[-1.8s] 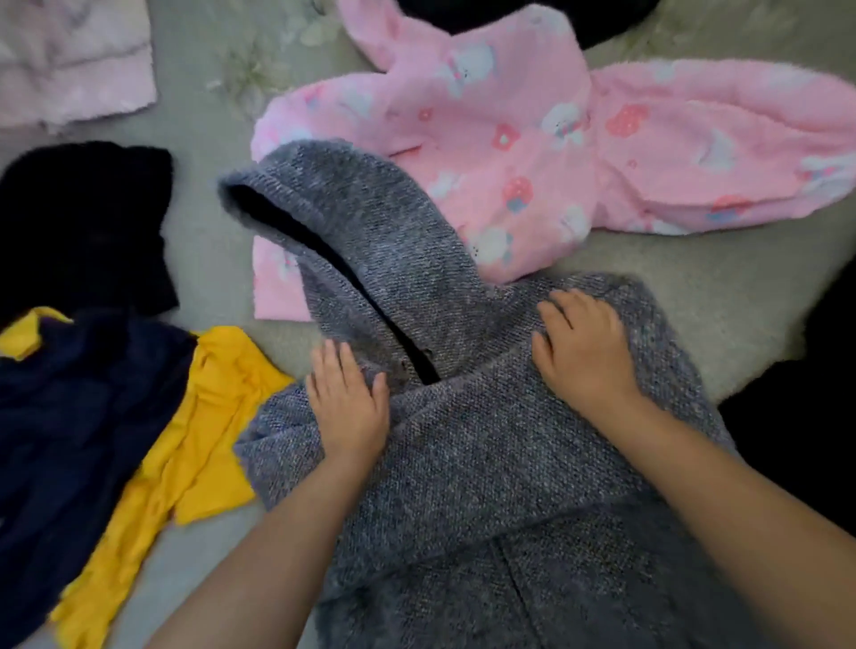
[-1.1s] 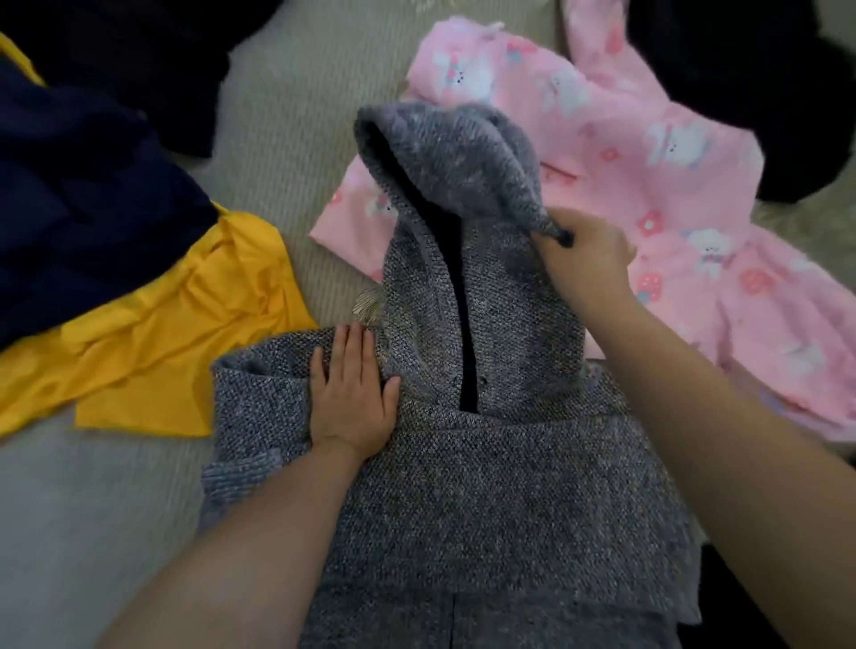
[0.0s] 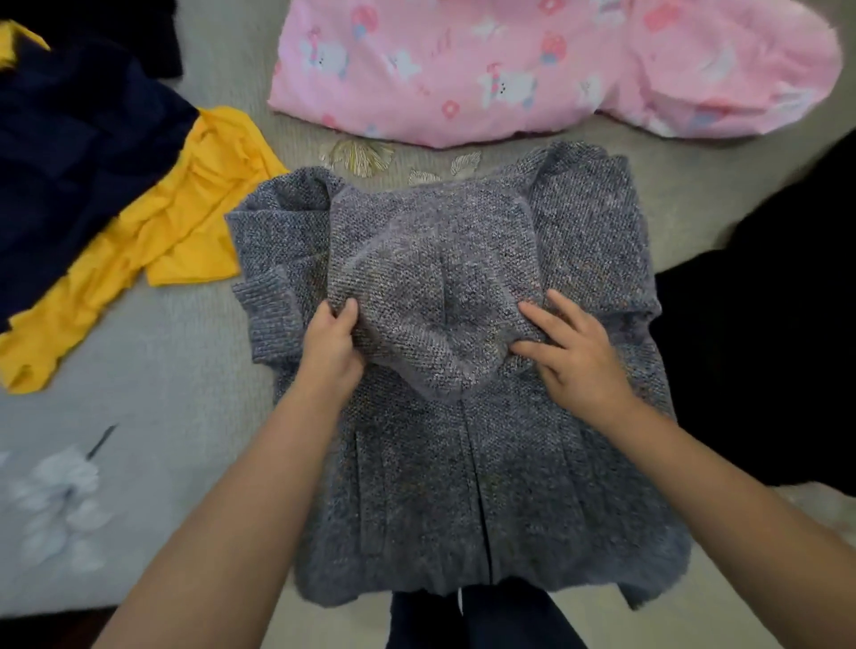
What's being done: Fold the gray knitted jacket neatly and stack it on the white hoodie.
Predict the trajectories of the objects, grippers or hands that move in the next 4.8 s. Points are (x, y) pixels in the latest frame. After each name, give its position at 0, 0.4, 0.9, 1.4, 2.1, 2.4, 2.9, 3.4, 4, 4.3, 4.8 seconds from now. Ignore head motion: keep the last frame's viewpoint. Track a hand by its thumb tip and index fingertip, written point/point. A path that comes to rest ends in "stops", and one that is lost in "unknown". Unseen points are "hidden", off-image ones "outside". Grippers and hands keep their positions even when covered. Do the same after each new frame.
gray knitted hooded jacket: (457, 375) (454, 368) (455, 390) (460, 468) (453, 480) (461, 460) (464, 478) (429, 623) (462, 432) (438, 362) (429, 346)
left hand: (353, 304)/(359, 296) (373, 442)/(347, 415) (408, 597)/(387, 542) outside/(471, 588) (464, 644)/(464, 635) outside/(449, 631) outside outside (208, 451)/(230, 402) (241, 288)/(257, 269) (317, 325)/(293, 292)
right hand: (543, 375)/(519, 357) (567, 430)/(553, 398) (638, 596)/(688, 557) outside outside/(557, 632) (538, 626)/(580, 576) outside/(572, 606) outside (631, 328)/(623, 354) (570, 205)/(566, 223) (424, 301)/(439, 261)

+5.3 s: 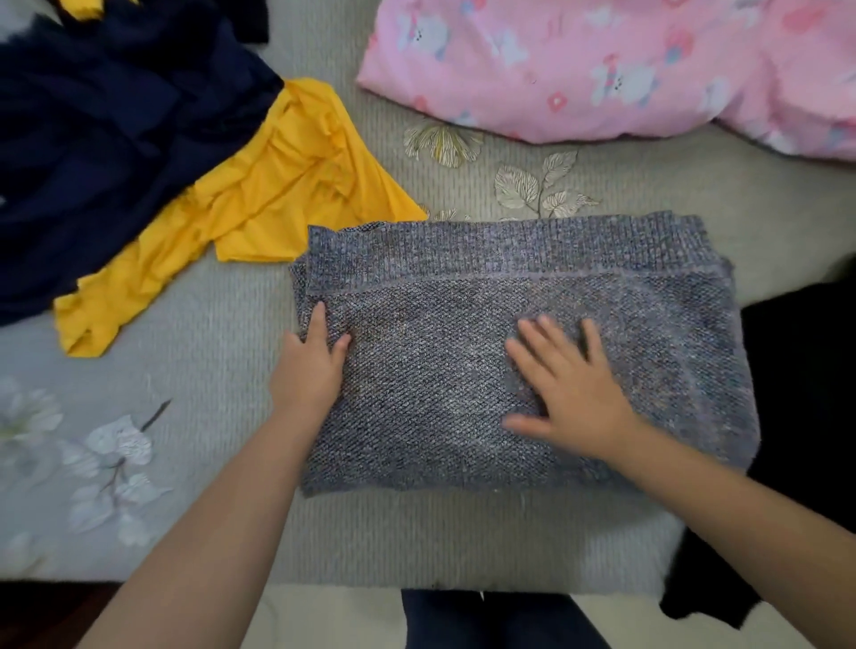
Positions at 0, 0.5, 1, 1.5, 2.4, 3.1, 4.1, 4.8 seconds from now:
gray knitted hooded jacket: (515, 355) (430, 379) (385, 446) (448, 448) (499, 446) (536, 488) hidden hidden
left hand: (340, 333)/(311, 300) (248, 498)/(221, 466) outside/(218, 611) (232, 623)/(247, 570) (385, 534)/(424, 468) (407, 466)/(469, 449) unknown
right hand: (493, 407)/(517, 341) (506, 507)/(463, 461) outside/(327, 605) outside/(465, 638) (420, 595)/(450, 544) outside/(619, 620) unknown

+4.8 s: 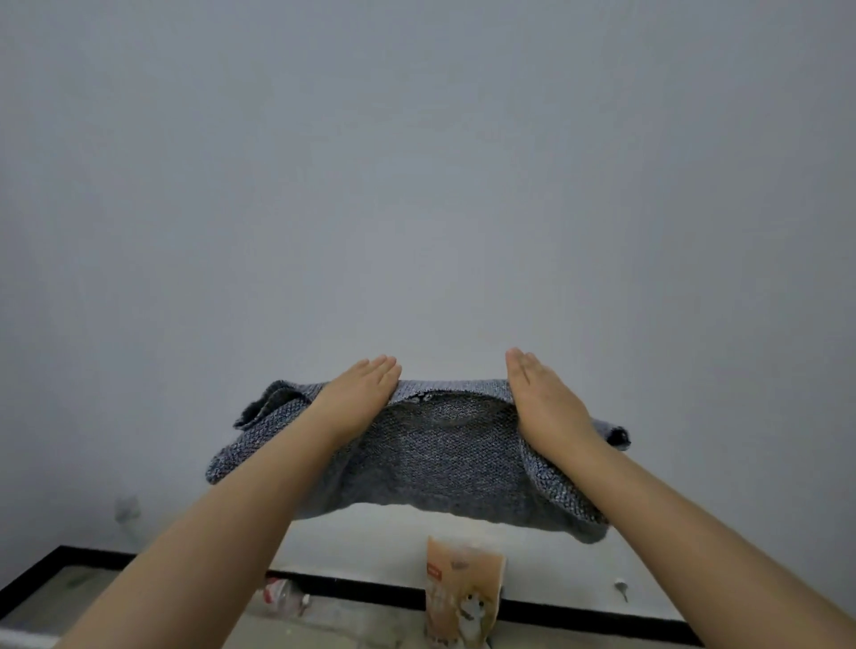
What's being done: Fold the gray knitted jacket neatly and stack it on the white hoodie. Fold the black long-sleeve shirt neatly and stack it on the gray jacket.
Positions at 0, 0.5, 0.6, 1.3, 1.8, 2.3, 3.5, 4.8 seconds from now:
gray knitted hooded jacket: (431, 448) (383, 394) (355, 391) (95, 448) outside outside outside outside
left hand: (370, 384)/(404, 347) (342, 356)/(359, 335) (322, 356)/(334, 334) (90, 370)/(94, 351) outside outside outside outside
right hand: (543, 396)/(510, 335) (446, 336)/(423, 308) (418, 333)/(396, 308) (189, 342)/(161, 325) (8, 373)/outside outside outside outside

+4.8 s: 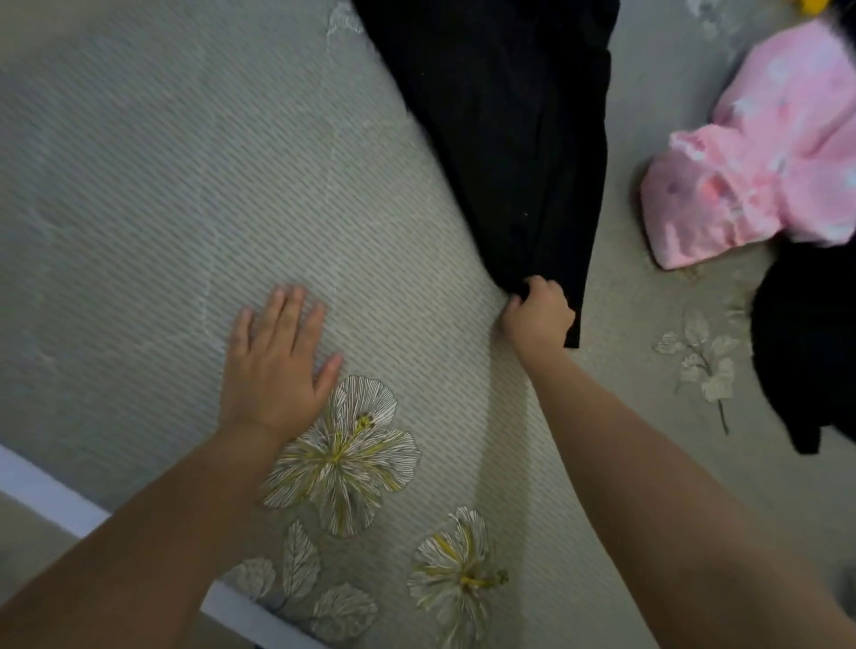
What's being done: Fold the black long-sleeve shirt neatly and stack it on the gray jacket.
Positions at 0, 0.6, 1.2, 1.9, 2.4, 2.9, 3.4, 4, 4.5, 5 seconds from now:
black long-sleeve shirt: (515, 107) (492, 397) (601, 595) (632, 613) (708, 639) (622, 531) outside hidden hidden hidden
left hand: (335, 351)/(304, 310) (493, 484)/(497, 418) outside/(402, 625) (533, 472)/(554, 427) (393, 384)/(377, 354) (508, 344)/(513, 301) (730, 237)/(722, 232) unknown
right hand: (517, 292)/(528, 279) outside (627, 563)/(621, 515) (625, 488)/(638, 435) (757, 617)/(750, 612) (663, 440)/(671, 403) outside unknown

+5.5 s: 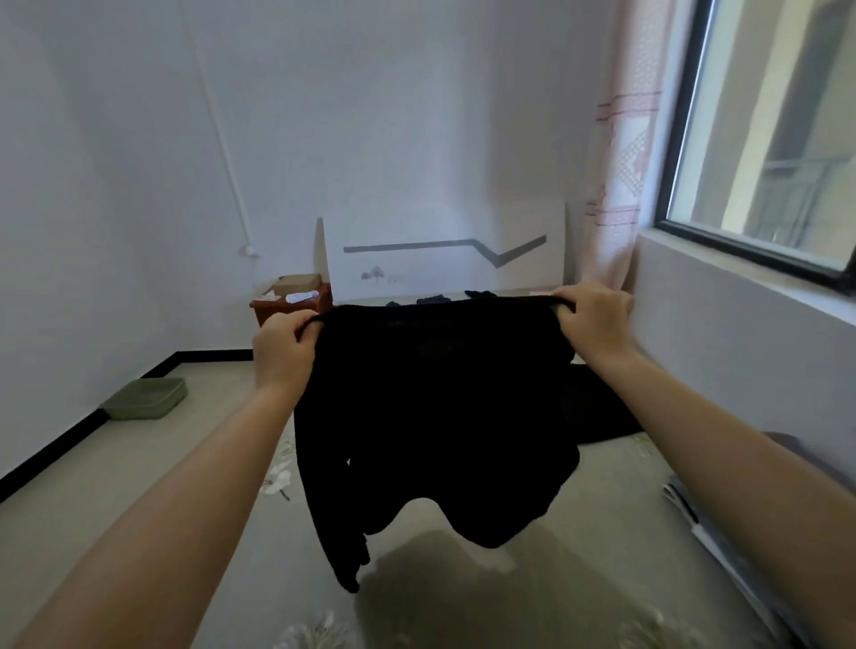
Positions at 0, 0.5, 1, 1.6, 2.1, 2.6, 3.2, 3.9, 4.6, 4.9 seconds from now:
black long-sleeve shirt: (441, 408) (373, 524) (367, 555) (374, 531) (373, 570) (378, 577) (381, 582) (383, 597) (344, 564) (341, 553)
left hand: (311, 319)/(315, 310) (244, 368)/(234, 374) (284, 462)/(288, 462) (310, 453)/(309, 447) (339, 550)/(334, 531) outside outside outside (118, 616)/(118, 623) (137, 613)/(143, 618)
right hand: (564, 300)/(551, 292) (520, 360)/(511, 362) (452, 451)/(446, 451) (430, 446)/(431, 442) (432, 559)/(435, 539) (496, 643)/(498, 631) outside/(493, 645) outside (310, 619)/(311, 605) (276, 578)/(282, 549)

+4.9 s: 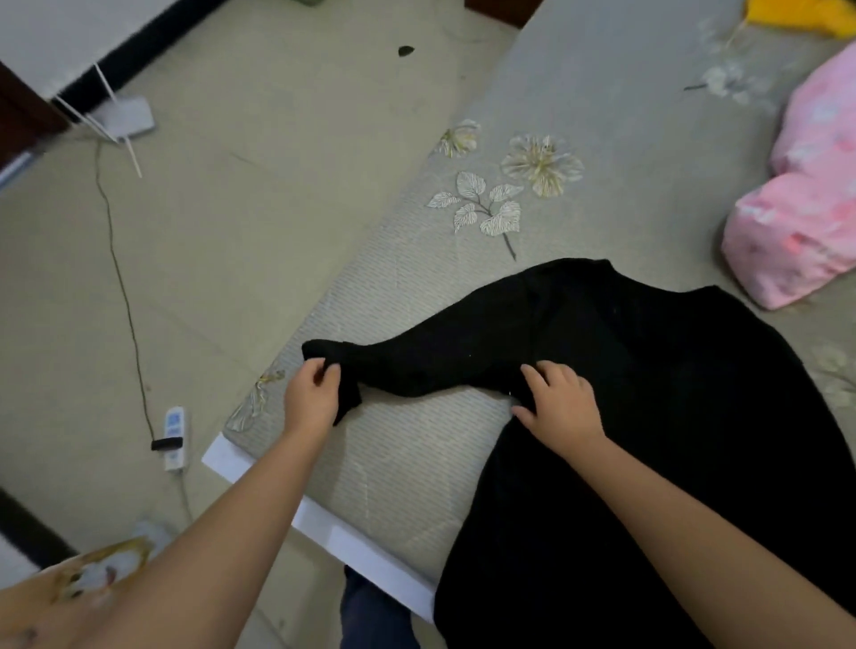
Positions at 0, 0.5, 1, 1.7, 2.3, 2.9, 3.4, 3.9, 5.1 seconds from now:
black long-sleeve shirt: (655, 462) (552, 388) (615, 420) (666, 509) (657, 501) (650, 455) (655, 456) (651, 470) (668, 485)
left hand: (331, 364)/(335, 365) (267, 246)/(273, 254) (413, 247)/(422, 252) (513, 409)/(512, 359) (508, 395)/(519, 367) (534, 276)/(522, 283) (539, 376)/(542, 346) (487, 371)/(516, 340) (664, 477)/(668, 436)
right hand: (511, 402)/(521, 357) (450, 363)/(471, 329) (539, 415)/(555, 384) (658, 467)/(709, 443) (794, 539)/(781, 514) (797, 421)/(791, 412) (657, 424)/(675, 380) (719, 443)/(721, 394) outside

